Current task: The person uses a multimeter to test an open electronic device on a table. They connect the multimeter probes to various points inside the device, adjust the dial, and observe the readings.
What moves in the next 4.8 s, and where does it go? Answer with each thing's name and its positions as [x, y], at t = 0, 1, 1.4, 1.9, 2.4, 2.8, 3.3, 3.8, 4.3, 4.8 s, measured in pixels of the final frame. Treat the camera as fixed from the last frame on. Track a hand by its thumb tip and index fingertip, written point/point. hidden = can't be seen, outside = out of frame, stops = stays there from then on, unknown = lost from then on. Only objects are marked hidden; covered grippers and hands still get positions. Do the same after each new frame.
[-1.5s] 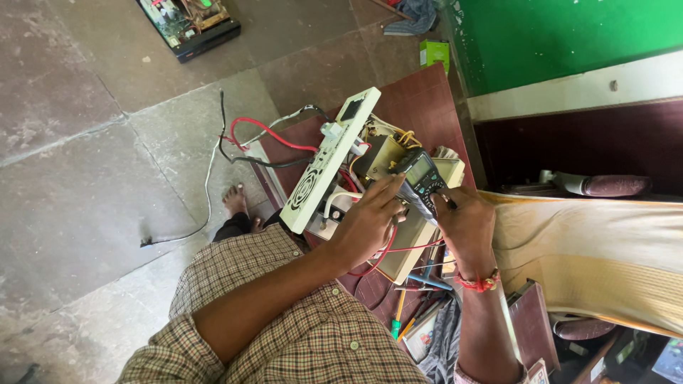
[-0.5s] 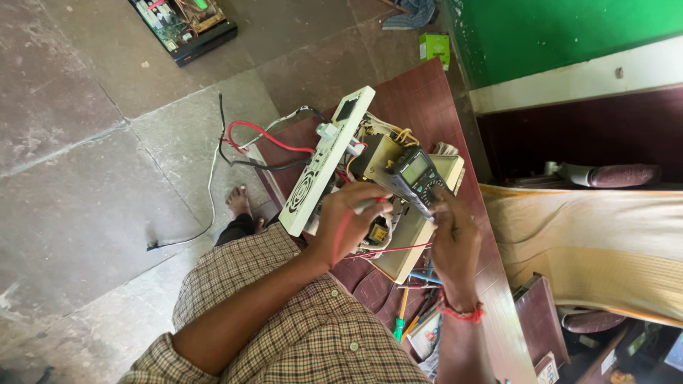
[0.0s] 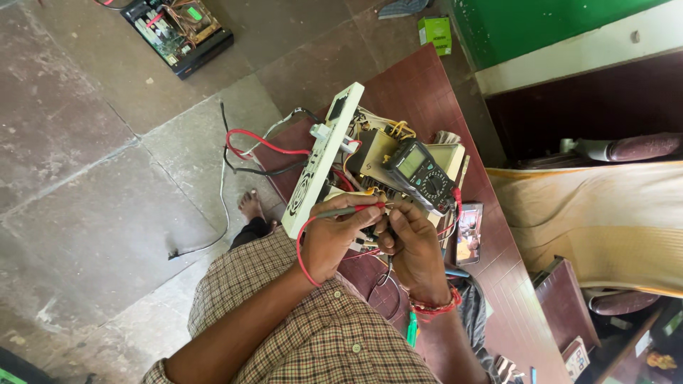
red-tipped multimeter probe: [354, 209] [353, 224] [350, 217] [328, 213] [349, 227] [350, 227] [348, 249] [343, 246] [337, 245] [343, 239]
black multimeter probe: [390, 226] [389, 231] [389, 229] [400, 228] [385, 229] [388, 233] [388, 251] [385, 253] [377, 253] [402, 240]
left hand: [374, 211]/[377, 201] [380, 224]/[385, 213] [377, 220]/[381, 210] [355, 204]/[356, 195] [353, 220]/[355, 210] [347, 221]/[355, 209] [357, 246]/[360, 238] [350, 243]/[350, 236] [342, 239]/[342, 234] [360, 244]/[356, 235]
right hand: [398, 213]/[389, 206] [396, 216]/[389, 217] [394, 217]/[383, 214] [398, 226]/[387, 218] [381, 230]/[383, 222] [381, 228]/[383, 224] [382, 251]/[383, 246] [381, 249]/[384, 249] [371, 254]/[373, 250] [394, 242]/[396, 231]

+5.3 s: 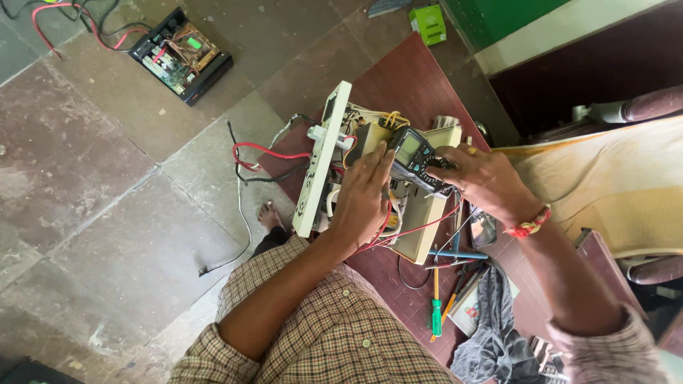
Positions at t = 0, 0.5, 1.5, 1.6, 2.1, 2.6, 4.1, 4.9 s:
black multimeter probe: [444, 163] hidden hidden hidden hidden hidden hidden [420, 165]
right hand: [453, 171]/[431, 168] [453, 180]/[428, 169] [426, 170]/[436, 175] [430, 168]/[434, 176] [427, 173]/[428, 173] [436, 180]/[428, 166] stops

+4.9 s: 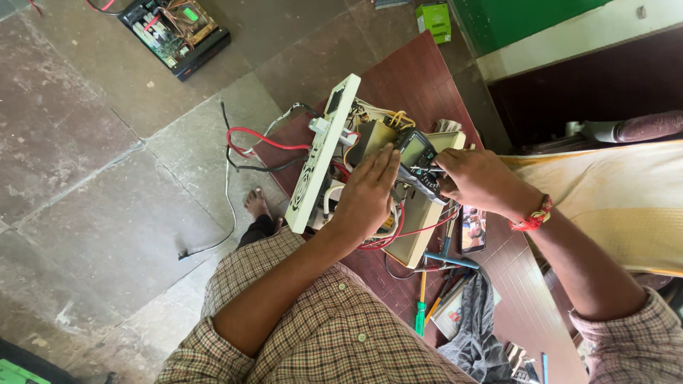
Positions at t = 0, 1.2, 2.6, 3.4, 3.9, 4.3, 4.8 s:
red-tipped multimeter probe: hidden hidden [335, 193] [327, 221] [328, 226] [326, 212] [329, 216]
black multimeter probe: [432, 169] [448, 161] hidden [367, 224] [364, 224] [373, 241] [432, 252]
left hand: [389, 193]/[395, 151] [386, 193]/[390, 153] [351, 192]/[351, 168] [345, 218]/[354, 209] [349, 222]/[358, 215] [341, 216]/[340, 199] [336, 220]/[336, 205]
right hand: [443, 184]/[443, 165] [430, 174]/[448, 177] [430, 194]/[420, 191] [367, 229]/[355, 216] [361, 227]/[355, 221] [371, 251]/[368, 222] [436, 275]/[434, 241]

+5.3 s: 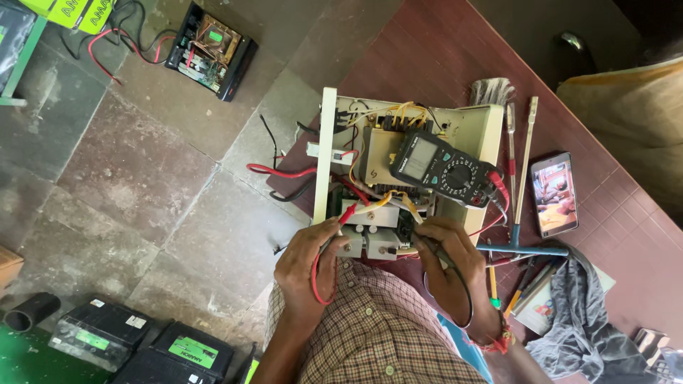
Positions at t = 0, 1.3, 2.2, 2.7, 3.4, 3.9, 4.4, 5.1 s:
red-tipped multimeter probe: [335, 230] [350, 194] [354, 193] stops
black multimeter probe: [434, 245] [411, 208] [409, 215] [409, 214] [407, 215] [405, 214] [409, 220] [408, 224]
left hand: [340, 238]/[333, 226] [353, 203]/[349, 190] [357, 198]/[351, 190] [359, 202]/[351, 191] [359, 201]/[350, 190] [357, 201]/[350, 191] [357, 203]/[349, 196] [358, 204]/[349, 201]
right hand: [421, 242]/[421, 229] [405, 217]/[414, 198] [403, 220]/[402, 203] [398, 213]/[400, 199] [397, 213]/[397, 199] [394, 212]/[396, 197] [395, 218]/[398, 204] [402, 224]/[398, 209]

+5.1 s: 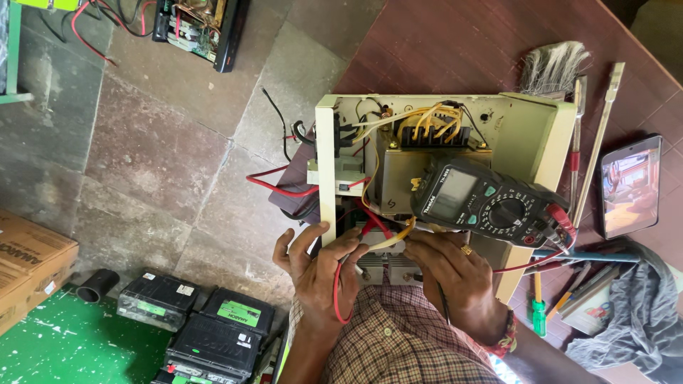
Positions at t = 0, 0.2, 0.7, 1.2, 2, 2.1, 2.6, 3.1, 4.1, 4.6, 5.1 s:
black digital multimeter: [489, 203] [489, 203] [489, 203] [489, 203] [489, 203] [489, 203] [489, 203] [489, 203] [484, 180] [491, 152] [497, 154]
red-tipped multimeter probe: [362, 234] [360, 232] [361, 234] [361, 234] [365, 234] [365, 235] [354, 262] [329, 336] [440, 235] [459, 225] [459, 229]
black multimeter probe: [425, 260] [424, 260] [424, 260] [423, 264] [410, 267] [409, 270] [420, 284] [456, 254] [531, 187] [542, 162] [551, 140]
left hand: [364, 241]/[352, 244] [365, 242]/[351, 245] [363, 243]/[352, 245] [361, 240]/[353, 247] [363, 241]/[354, 249] [363, 243]/[354, 248] [358, 269]/[350, 266] [339, 331]/[321, 349] [449, 222]/[466, 206] [477, 162]/[490, 177] [481, 164]/[491, 189]
right hand: [418, 256]/[412, 244] [418, 256]/[412, 245] [419, 254]/[413, 246] [413, 253]/[412, 245] [409, 263]/[403, 245] [410, 266]/[404, 249] [415, 277]/[414, 264] [470, 258]/[465, 250] [517, 195]/[542, 190] [510, 176]/[556, 164] [543, 152]/[578, 162]

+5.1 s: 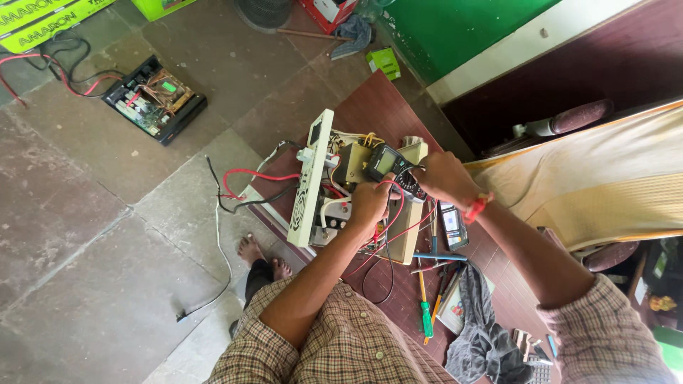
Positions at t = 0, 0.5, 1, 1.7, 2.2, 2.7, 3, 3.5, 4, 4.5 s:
red-tipped multimeter probe: [377, 225] [376, 226] hidden hidden hidden hidden hidden hidden hidden [345, 221]
black multimeter probe: [418, 167] hidden hidden hidden hidden [414, 180] [413, 180] [412, 181] [415, 183] [407, 210]
left hand: [391, 173]/[394, 195] [393, 174]/[396, 194] [391, 174]/[395, 195] [391, 174]/[393, 198] [393, 172]/[393, 196] [392, 174]/[395, 195] [391, 173]/[394, 195] [390, 172]/[392, 195] [384, 179]/[390, 197] [337, 215]/[348, 209]
right hand: [416, 172]/[430, 181] [432, 175]/[410, 171] [422, 178]/[413, 171] [408, 169]/[417, 180] [410, 166]/[414, 174] [409, 173]/[417, 175] [406, 172]/[414, 173] [406, 169]/[412, 174] [411, 170]/[414, 174] [426, 227]/[416, 216]

